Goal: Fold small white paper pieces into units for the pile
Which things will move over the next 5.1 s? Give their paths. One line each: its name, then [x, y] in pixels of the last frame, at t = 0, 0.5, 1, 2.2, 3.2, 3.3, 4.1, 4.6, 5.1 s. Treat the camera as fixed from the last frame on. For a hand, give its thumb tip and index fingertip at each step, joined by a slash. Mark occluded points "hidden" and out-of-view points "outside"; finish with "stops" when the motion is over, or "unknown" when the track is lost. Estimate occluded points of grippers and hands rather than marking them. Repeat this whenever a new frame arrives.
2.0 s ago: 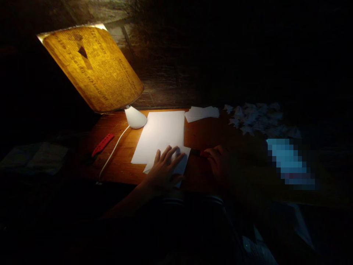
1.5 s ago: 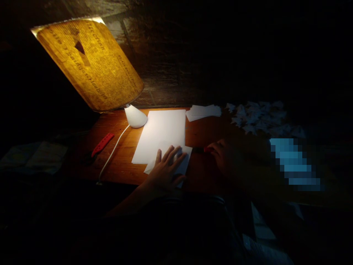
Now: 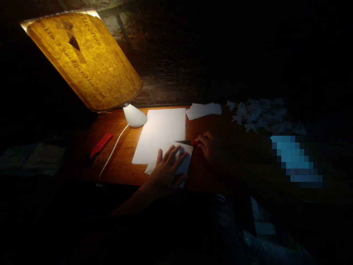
red-handled knife: [189, 143] [183, 141] [180, 140] [212, 111] [250, 89] [252, 89] [218, 105] stops
small white paper sheet: [175, 166] [175, 166] [175, 166] [171, 162] [170, 162] [170, 162] [170, 162] [170, 162] [169, 159]
left hand: [185, 175]/[188, 153] [185, 175]/[188, 154] [185, 177]/[188, 154] [176, 154]/[180, 141] [209, 104]/[210, 103] [211, 108]/[210, 108] [174, 125]/[175, 125] [177, 133]/[174, 134] [177, 126]/[173, 130]
right hand: [197, 143]/[194, 144] [190, 144]/[187, 144] [188, 143]/[187, 144] [219, 116]/[214, 115] [242, 104]/[238, 101] [241, 105]/[237, 102] [220, 107]/[215, 110] [202, 119]/[200, 119] [185, 149]/[187, 143]

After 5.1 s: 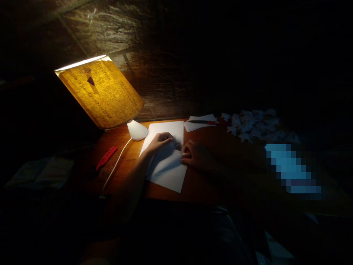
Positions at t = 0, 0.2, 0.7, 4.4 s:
small white paper sheet: [168, 170] [169, 170] [170, 166] [182, 131]
left hand: [175, 139]/[171, 142] [172, 137]/[170, 140] [169, 134]/[168, 138] [179, 131]/[178, 132]
right hand: [183, 160]/[184, 154] [182, 156]/[183, 150] [183, 162]/[179, 145] [186, 142]/[187, 131]

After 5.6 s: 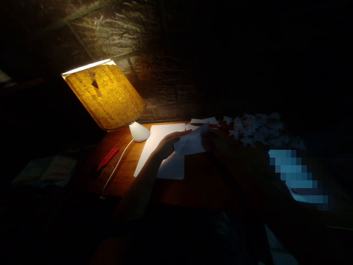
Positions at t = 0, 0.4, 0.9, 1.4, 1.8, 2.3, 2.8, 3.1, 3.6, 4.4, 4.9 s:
small white paper sheet: [191, 141] [190, 137] [190, 137] [191, 138] [191, 138] [191, 137] [192, 140] [195, 144] [184, 143] stops
left hand: [183, 138]/[185, 136] [182, 138]/[181, 135] [179, 136]/[176, 137] [174, 135]/[172, 138] [182, 138]/[174, 134] [185, 138]/[179, 135] [187, 147]/[186, 138] [183, 147]/[189, 144] [193, 142]/[188, 140] [190, 139]/[185, 141] [191, 140]/[185, 140]
right hand: [200, 133]/[205, 137] [200, 134]/[205, 138] [198, 133]/[208, 139] [205, 135]/[201, 135] [198, 137]/[199, 130] [196, 137]/[201, 130] [198, 136]/[200, 130] [199, 139]/[198, 131] [189, 138]/[194, 144] [189, 146]/[188, 149] [187, 144]/[189, 149]

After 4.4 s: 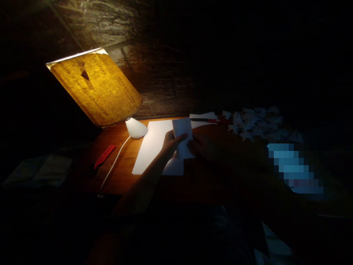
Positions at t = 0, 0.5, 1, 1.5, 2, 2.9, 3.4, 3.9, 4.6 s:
small white paper sheet: [184, 138] [184, 138] [185, 140] [185, 140] [187, 140] [191, 135] [187, 143] [185, 143] [184, 149]
left hand: [189, 134]/[184, 136] [190, 135]/[184, 136] [192, 137]/[186, 137] [192, 137]/[185, 137] [190, 134]/[184, 138] [185, 129]/[178, 137] [182, 127]/[177, 135] [179, 126]/[173, 135] [180, 127]/[171, 140]
right hand: [188, 142]/[187, 145] [185, 139]/[187, 145] [187, 137]/[190, 144] [187, 136]/[192, 144] [189, 135]/[192, 143] [191, 130]/[199, 140] [187, 139]/[190, 144] [186, 139]/[190, 145] [184, 141]/[189, 145]

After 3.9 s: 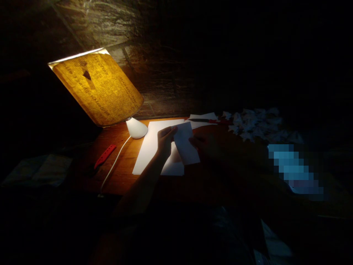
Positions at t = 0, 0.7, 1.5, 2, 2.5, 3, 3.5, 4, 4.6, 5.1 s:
small white paper sheet: [186, 143] [184, 149] [188, 152] [185, 153] [190, 147] [190, 144] [187, 137] [189, 134] [192, 131] [188, 126]
left hand: [179, 126]/[174, 136] [181, 127]/[172, 140] [185, 130]/[176, 141] [184, 128]/[174, 139] [187, 130]/[176, 141] [189, 130]/[176, 141] [182, 126]/[173, 138] [187, 129]/[177, 139] [189, 134]/[187, 139] [188, 133]/[184, 138]
right hand: [187, 139]/[190, 145] [185, 141]/[189, 145] [192, 132]/[195, 142] [187, 135]/[192, 142] [191, 130]/[200, 140] [193, 127]/[202, 139] [187, 136]/[195, 141] [190, 131]/[201, 140] [193, 128]/[202, 138] [193, 126]/[198, 138]

